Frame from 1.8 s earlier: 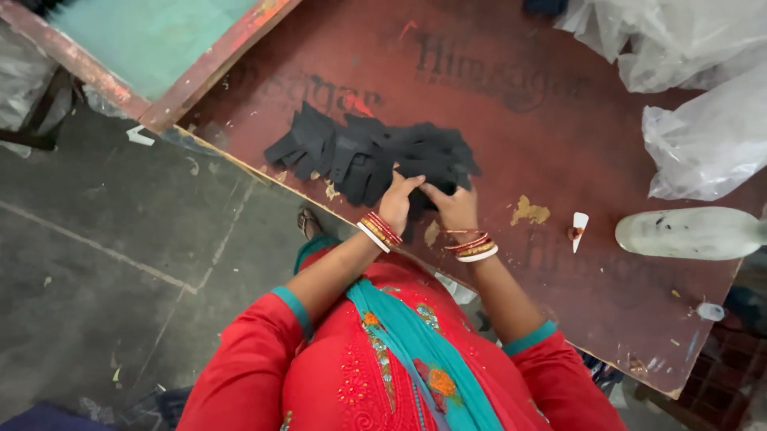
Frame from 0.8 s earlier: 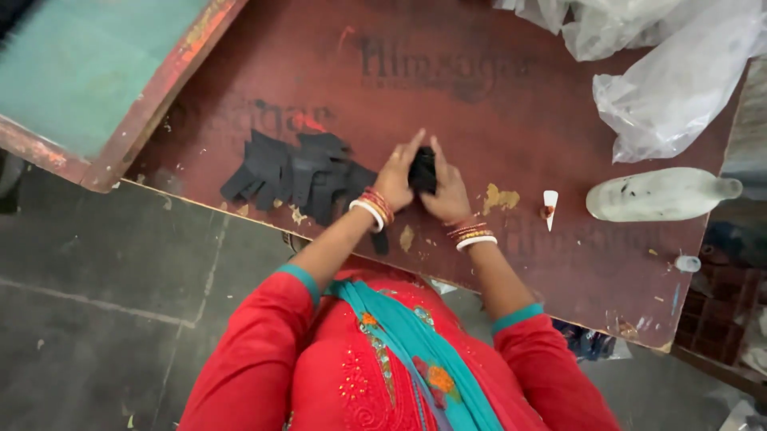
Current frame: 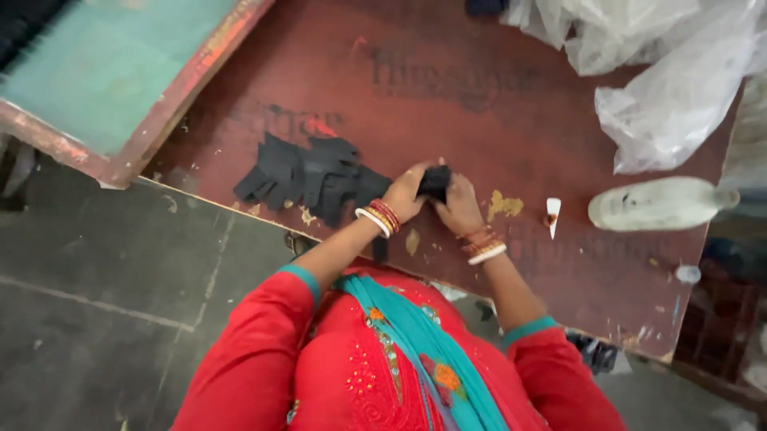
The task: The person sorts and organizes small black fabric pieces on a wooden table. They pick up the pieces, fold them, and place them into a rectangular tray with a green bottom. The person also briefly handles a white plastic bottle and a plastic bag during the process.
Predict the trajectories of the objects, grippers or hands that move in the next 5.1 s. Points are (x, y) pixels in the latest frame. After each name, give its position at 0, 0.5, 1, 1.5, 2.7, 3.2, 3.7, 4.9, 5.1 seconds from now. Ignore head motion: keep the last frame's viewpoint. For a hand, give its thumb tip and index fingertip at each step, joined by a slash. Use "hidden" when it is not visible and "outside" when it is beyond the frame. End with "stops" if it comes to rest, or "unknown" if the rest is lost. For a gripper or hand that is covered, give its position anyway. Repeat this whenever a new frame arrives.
stack of black fabric pieces: (435, 182) (320, 129) outside outside hidden hidden hidden hidden hidden
stack of black fabric pieces: (336, 180) (336, 180) (336, 180) (336, 180) (348, 190) (347, 182) stops
left hand: (427, 194)/(434, 162) (314, 154)/(296, 101) (45, 234)/(21, 222) (47, 203)/(28, 186) (331, 196)/(306, 171) (338, 210)/(315, 175) (332, 209)/(322, 180) (341, 211)/(323, 188) (345, 213)/(331, 181)
right hand: (438, 198)/(441, 170) (340, 150)/(343, 133) outside outside (388, 254)/(391, 221) (384, 202)/(381, 167) (386, 200)/(396, 171) (354, 202)/(353, 153) (356, 204)/(357, 152)

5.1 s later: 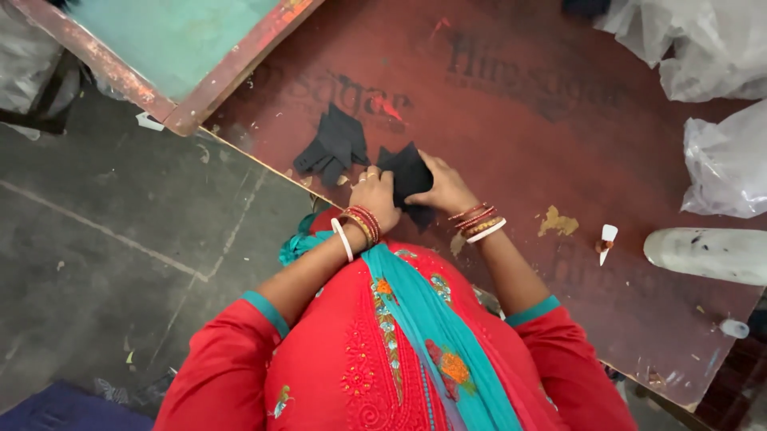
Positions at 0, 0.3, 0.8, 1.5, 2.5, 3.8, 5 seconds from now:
stack of black fabric pieces: (405, 175) (406, 186) (420, 195) (425, 178) (442, 184) outside outside
left hand: (395, 209)/(387, 174) (399, 216)/(376, 168) (415, 213)/(395, 188) (416, 189)/(416, 167) (421, 191)/(426, 143) (240, 84)/(213, 45) (187, 121)/(174, 98)
right hand: (407, 202)/(417, 147) (408, 210)/(416, 159) (418, 219)/(425, 171) (454, 200)/(461, 182) (433, 201)/(450, 155) (312, 35)/(330, 20) outside

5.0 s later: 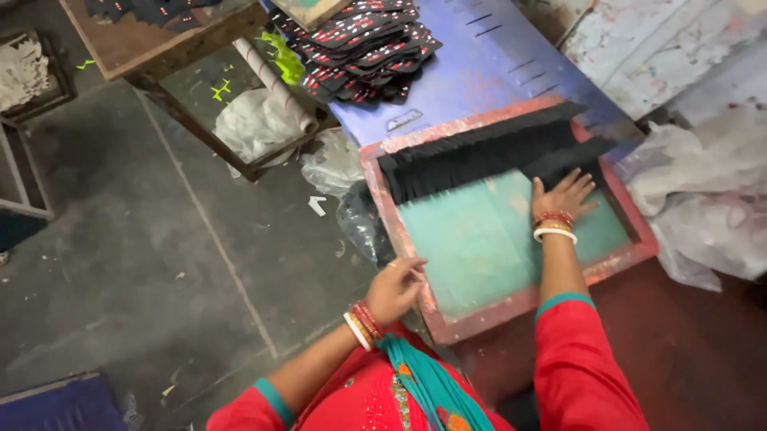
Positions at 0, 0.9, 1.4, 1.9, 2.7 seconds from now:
stack of black fabric pieces: (561, 171) (586, 238) (608, 295) stops
small bunch of black fabric pieces: (520, 409) (515, 359) (542, 369) (569, 371) (542, 384)
left hand: (419, 281)/(422, 260) (492, 377)/(492, 339) (518, 375)/(515, 346) (544, 414)/(535, 345) (531, 385)/(539, 364)
right hand: (537, 178)/(585, 166) (508, 386)/(510, 372) (537, 401)/(538, 383) (545, 388)/(554, 363) (533, 387)/(538, 373)

